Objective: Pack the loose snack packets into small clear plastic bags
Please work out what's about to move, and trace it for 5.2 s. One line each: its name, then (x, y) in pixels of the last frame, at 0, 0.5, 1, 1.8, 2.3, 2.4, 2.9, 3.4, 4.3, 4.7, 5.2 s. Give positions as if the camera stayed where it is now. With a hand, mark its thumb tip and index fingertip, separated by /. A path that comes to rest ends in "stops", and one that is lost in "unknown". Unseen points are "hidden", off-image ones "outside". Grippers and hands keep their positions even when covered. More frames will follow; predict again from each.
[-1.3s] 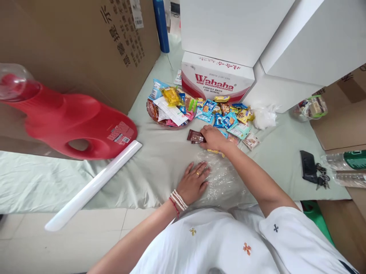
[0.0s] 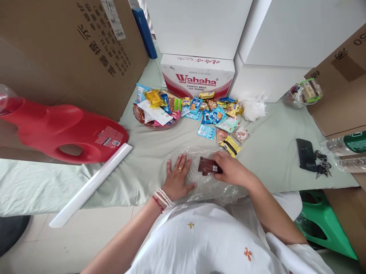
brown snack packets: (209, 166) (202, 166) (202, 166) (200, 163) (196, 162) (196, 162) (200, 167) (201, 165) (204, 167) (202, 163) (201, 160)
clear plastic bag: (207, 179) (206, 177) (203, 160) (200, 159) (201, 163) (201, 163) (204, 166) (211, 166) (211, 167) (204, 165) (202, 160)
left hand: (193, 183)/(191, 159) (180, 200)/(192, 184) (177, 160)/(177, 162) (200, 171)/(206, 164) (181, 154)/(178, 148) (188, 156)/(184, 150) (197, 168)/(200, 168) (202, 169)/(203, 168) (203, 170)/(200, 167) (203, 166)/(198, 163) (204, 161)/(202, 166)
right hand: (215, 171)/(212, 161) (229, 202)/(221, 185) (230, 158)/(229, 159) (208, 156)/(207, 158) (205, 174)/(196, 170) (206, 174)/(196, 170) (202, 177)/(194, 174) (225, 148)/(226, 144) (221, 168)/(222, 160) (212, 171)/(205, 166) (202, 176)/(200, 161)

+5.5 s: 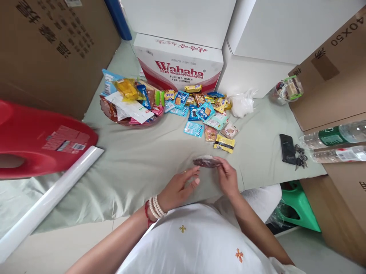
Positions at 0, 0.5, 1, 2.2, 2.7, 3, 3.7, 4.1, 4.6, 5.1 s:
brown snack packets: (206, 162) (264, 113) (256, 112) stops
clear plastic bag: (206, 162) (264, 113) (256, 112) stops
clear plastic bag: hidden hidden hidden (235, 102) (200, 163) (202, 167) (198, 163) (194, 170) (184, 174) (192, 173)
left hand: (196, 179)/(200, 167) (162, 185)/(166, 178) (163, 185)/(167, 179) (157, 184)/(162, 182) (200, 165)/(198, 166) (196, 168)/(195, 171) (189, 163)/(184, 162) (188, 163)/(184, 164) (180, 160)/(178, 165) (183, 171)/(179, 175)
right hand: (220, 164)/(215, 158) (275, 107)/(272, 109) (261, 101)/(261, 101) (235, 102)/(233, 100) (208, 165)/(204, 161) (207, 168)/(206, 166) (213, 170)/(212, 168) (205, 179)/(208, 168) (189, 181)/(189, 173) (225, 140)/(227, 141)

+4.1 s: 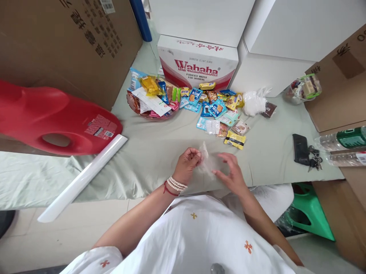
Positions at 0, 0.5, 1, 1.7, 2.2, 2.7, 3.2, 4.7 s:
clear plastic bag: (207, 161) (197, 164) (205, 163) (197, 160) (199, 173) (201, 165) (202, 163) (197, 159)
light blue snack packets: hidden hidden hidden (194, 98) (194, 98) (194, 98) (194, 98) (196, 106)
left hand: (202, 153)/(198, 155) (194, 150)/(192, 155) (197, 160)/(193, 165) (168, 150)/(169, 156) (191, 157)/(185, 155) (176, 150)/(175, 145) (184, 167)/(188, 155) (184, 166)/(188, 156)
right hand: (217, 169)/(219, 160) (202, 169)/(201, 163) (238, 134)/(239, 136) (229, 158)/(232, 164) (206, 157)/(207, 153) (228, 149)/(228, 150) (213, 126)/(212, 122) (195, 105)/(199, 105)

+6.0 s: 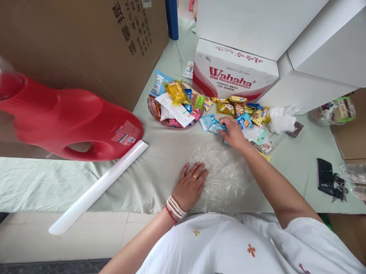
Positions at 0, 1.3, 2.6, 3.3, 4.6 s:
clear plastic bag: (218, 175) (217, 176) (209, 179) (214, 171) (224, 176)
light blue snack packets: (216, 126) (224, 134) (220, 181) (216, 174) (223, 175)
left hand: (203, 181)/(209, 172) (204, 180)/(207, 170) (184, 187)/(195, 177) (190, 166)/(186, 169) (215, 178)/(223, 175)
right hand: (219, 130)/(218, 124) (227, 136)/(225, 129) (228, 205)/(225, 184) (236, 174)/(238, 178) (220, 190)/(212, 184)

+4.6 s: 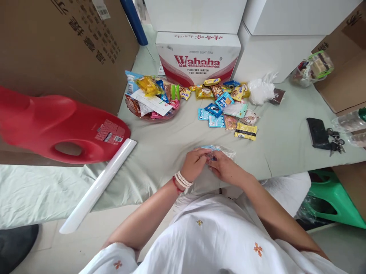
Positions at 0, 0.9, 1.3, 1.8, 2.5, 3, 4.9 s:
clear plastic bag: (214, 154) (202, 149) (236, 149) (261, 125) (284, 104) stops
clear plastic bag: (233, 110) (233, 110) (233, 110) (233, 110) (233, 110) (233, 110) (242, 144)
light blue snack packets: (212, 153) (202, 149) (235, 149) (261, 126) (284, 104) stops
left hand: (203, 156)/(211, 153) (201, 155)/(201, 145) (227, 150)/(226, 140) (236, 151)/(241, 152) (236, 152)/(242, 153) (237, 153)/(243, 152) (237, 149)/(237, 144)
right hand: (211, 166)/(203, 164) (204, 157)/(199, 155) (242, 152)/(240, 145) unknown

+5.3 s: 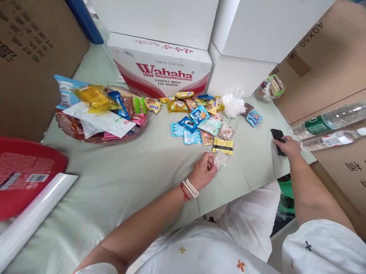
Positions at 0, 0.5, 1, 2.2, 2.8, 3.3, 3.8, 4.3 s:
clear plastic bag: (221, 160) (223, 159) (229, 153) (230, 156) (230, 158) (224, 162) (202, 173) (198, 173)
left hand: (215, 167)/(215, 159) (218, 165)/(217, 165) (214, 159)/(213, 163) (201, 151)/(197, 152) (209, 163)/(207, 160) (226, 172)/(219, 178) (193, 167)/(192, 176) (183, 174)/(182, 178)
right hand: (273, 141)/(281, 140) (253, 144)/(249, 145) (239, 159)/(238, 157) (250, 163)/(251, 164) (269, 159)/(265, 157) (256, 163)/(246, 161) (231, 175)/(227, 172) (217, 184)/(214, 180)

